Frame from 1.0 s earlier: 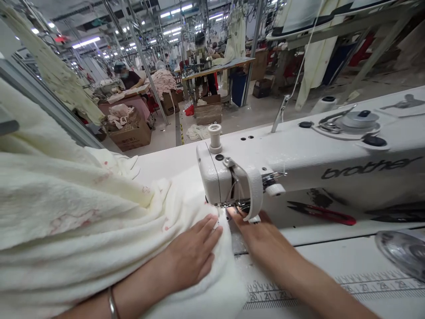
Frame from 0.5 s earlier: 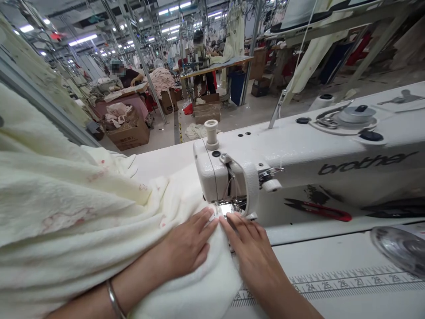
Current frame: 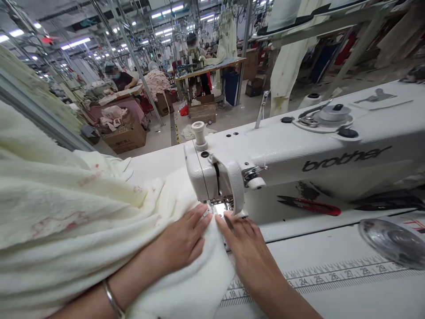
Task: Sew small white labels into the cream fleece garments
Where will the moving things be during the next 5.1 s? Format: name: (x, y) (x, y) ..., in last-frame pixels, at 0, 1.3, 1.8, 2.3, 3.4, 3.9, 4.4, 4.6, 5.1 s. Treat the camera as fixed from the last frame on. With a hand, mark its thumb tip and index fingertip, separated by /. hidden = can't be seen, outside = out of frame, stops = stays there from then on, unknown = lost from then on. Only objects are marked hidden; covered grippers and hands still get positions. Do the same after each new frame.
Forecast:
cream fleece garment: hidden hidden outside (77, 264) hidden (150, 294) (169, 282) (115, 270) (99, 249)
small white label: (210, 210) (203, 217) hidden hidden hidden hidden hidden hidden hidden

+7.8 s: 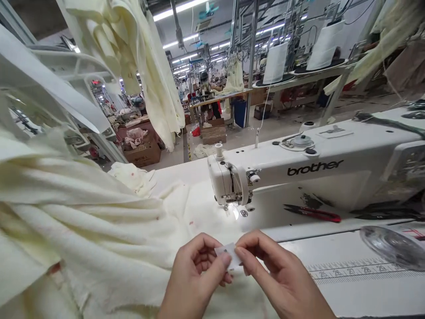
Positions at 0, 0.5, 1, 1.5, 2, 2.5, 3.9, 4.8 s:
cream fleece garment: (96, 235) (96, 235) (144, 229) (157, 224) (158, 224) (155, 224) (150, 215) (151, 216)
small white label: (228, 256) (238, 261) (217, 226) (234, 235) (235, 236) (234, 233) (226, 221) (226, 215)
left hand: (237, 257)/(226, 260) (241, 255)/(230, 264) (218, 220)/(216, 225) (234, 231)/(232, 236) (233, 231)/(231, 236) (230, 231)/(229, 231) (225, 248)/(230, 226) (224, 242)/(230, 221)
right hand: (238, 245)/(241, 263) (241, 247)/(246, 264) (255, 273)/(242, 261) (253, 255)/(245, 240) (253, 254)/(243, 239) (252, 253)/(244, 239) (252, 224)/(234, 217) (253, 231)/(231, 219)

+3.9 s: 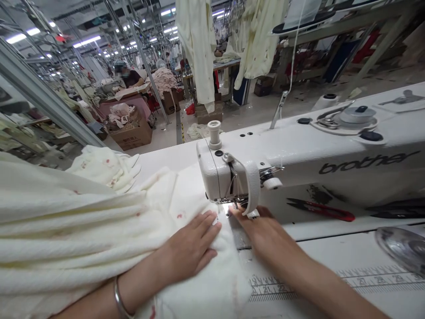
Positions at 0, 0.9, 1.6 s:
small white label: (217, 219) (217, 212) (216, 206)
left hand: (214, 252)/(221, 226) (214, 245)/(222, 220) (213, 230)/(216, 212)
right hand: (248, 224)/(226, 213) (248, 232)/(223, 216) (251, 234)/(226, 215)

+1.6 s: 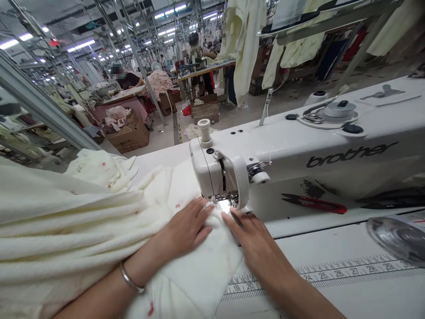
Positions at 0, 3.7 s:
right hand: (248, 230)/(223, 213) outside/(376, 273)

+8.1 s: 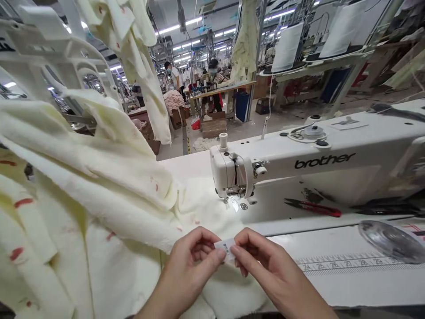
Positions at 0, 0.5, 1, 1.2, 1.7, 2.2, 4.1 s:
cream fleece garment: (110, 208) (133, 203) (138, 198) (141, 202) (142, 202) (141, 202) (142, 193)
small white label: (226, 250) (226, 218) (228, 214) (234, 220) (231, 223) (232, 223) (227, 212)
left hand: (230, 251)/(223, 250) (223, 214)/(223, 219) (224, 209)/(224, 213) (232, 217)/(229, 222) (228, 219)/(228, 223) (227, 219)/(227, 221) (227, 235)/(232, 219)
right hand: (232, 246)/(238, 263) (260, 255)/(247, 245) (250, 249)/(244, 253) (249, 239)/(245, 235) (247, 241)/(241, 225) (247, 239)/(241, 224) (250, 215)/(234, 207)

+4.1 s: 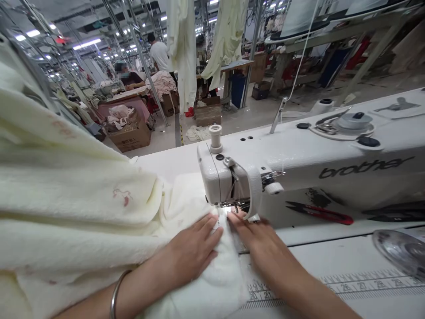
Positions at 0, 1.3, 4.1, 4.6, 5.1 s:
cream fleece garment: (106, 208) (105, 206) outside stops
small white label: (218, 222) (214, 212) hidden hidden hidden
left hand: (217, 252)/(224, 230) (213, 230)/(218, 216) unknown
right hand: (246, 225)/(226, 214) (253, 239)/(226, 219) unknown

